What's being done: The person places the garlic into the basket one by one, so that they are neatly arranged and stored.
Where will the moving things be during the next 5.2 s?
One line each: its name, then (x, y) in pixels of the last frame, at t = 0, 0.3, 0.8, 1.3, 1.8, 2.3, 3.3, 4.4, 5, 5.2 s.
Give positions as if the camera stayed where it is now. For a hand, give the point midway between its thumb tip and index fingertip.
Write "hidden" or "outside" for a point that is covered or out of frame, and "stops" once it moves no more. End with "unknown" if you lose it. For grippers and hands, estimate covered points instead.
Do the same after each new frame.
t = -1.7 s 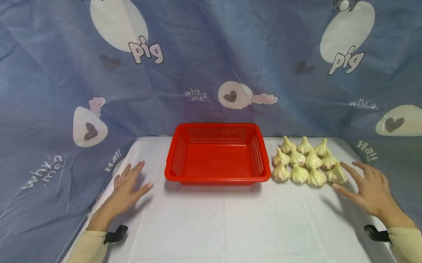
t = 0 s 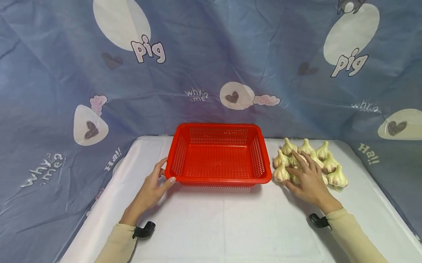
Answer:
white garlic bulb: (282, 174) (282, 174) (282, 174) (282, 173) (282, 163) (277, 150) (250, 135) (215, 135) (201, 138) (198, 140)
right hand: (281, 176) (280, 176) (281, 176) (282, 176) (283, 166) (276, 153) (250, 137) (213, 136) (199, 140) (196, 141)

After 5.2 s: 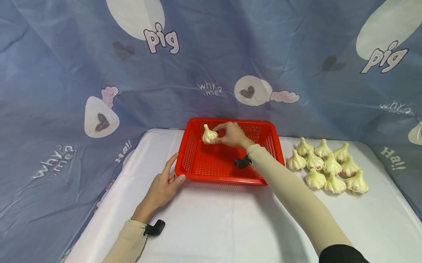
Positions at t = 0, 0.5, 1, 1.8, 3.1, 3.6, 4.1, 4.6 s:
right hand: (207, 137) (203, 137) (201, 139) (201, 142) (221, 134) (249, 131) (284, 146) (291, 158)

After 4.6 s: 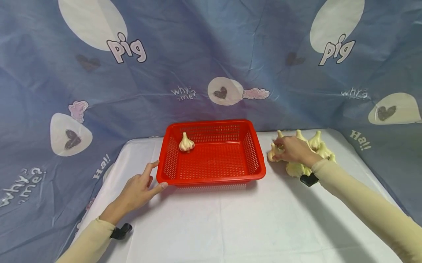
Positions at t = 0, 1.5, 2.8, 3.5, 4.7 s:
white garlic bulb: (294, 169) (294, 168) (293, 168) (286, 158) (242, 137)
right hand: (269, 152) (291, 170) (289, 170) (283, 159) (240, 140)

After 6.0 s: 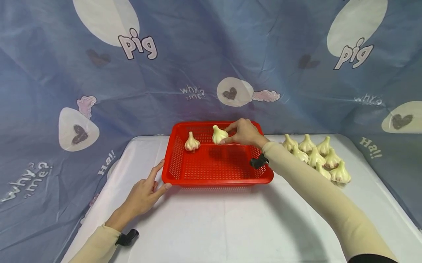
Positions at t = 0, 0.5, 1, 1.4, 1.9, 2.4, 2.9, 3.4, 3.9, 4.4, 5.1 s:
white garlic bulb: (220, 136) (214, 137) (211, 140) (211, 142) (210, 143) stops
right hand: (218, 138) (211, 140) (209, 142) (209, 144) (208, 145) (208, 146) (209, 146) (214, 143) (231, 130) (262, 131) (301, 148)

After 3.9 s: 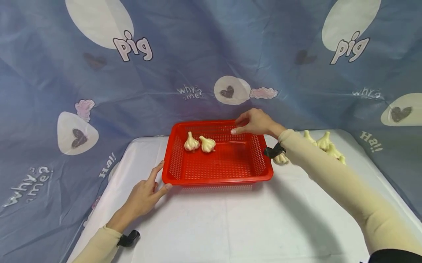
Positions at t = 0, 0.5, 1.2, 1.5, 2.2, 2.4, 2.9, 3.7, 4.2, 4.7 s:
white garlic bulb: (320, 170) (320, 170) (320, 170) (320, 170) (320, 170) (320, 170) (319, 170) (317, 169) (318, 170) (314, 164)
right hand: (229, 129) (260, 129) (299, 145) (311, 153) (319, 172) (319, 173) (318, 173) (314, 171) (315, 170) (312, 166)

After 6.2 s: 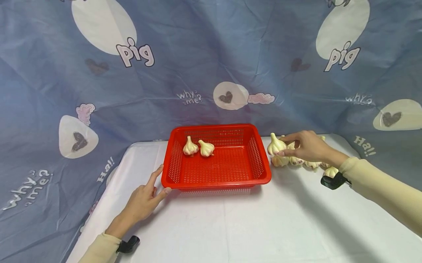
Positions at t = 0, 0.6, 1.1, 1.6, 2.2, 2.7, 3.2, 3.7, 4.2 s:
white garlic bulb: (277, 146) (264, 140) (254, 137) (246, 133) (238, 132) (232, 134) (227, 137) (225, 141) (225, 144)
right hand: (275, 148) (262, 143) (252, 139) (244, 136) (235, 135) (230, 136) (224, 139) (222, 143) (221, 146)

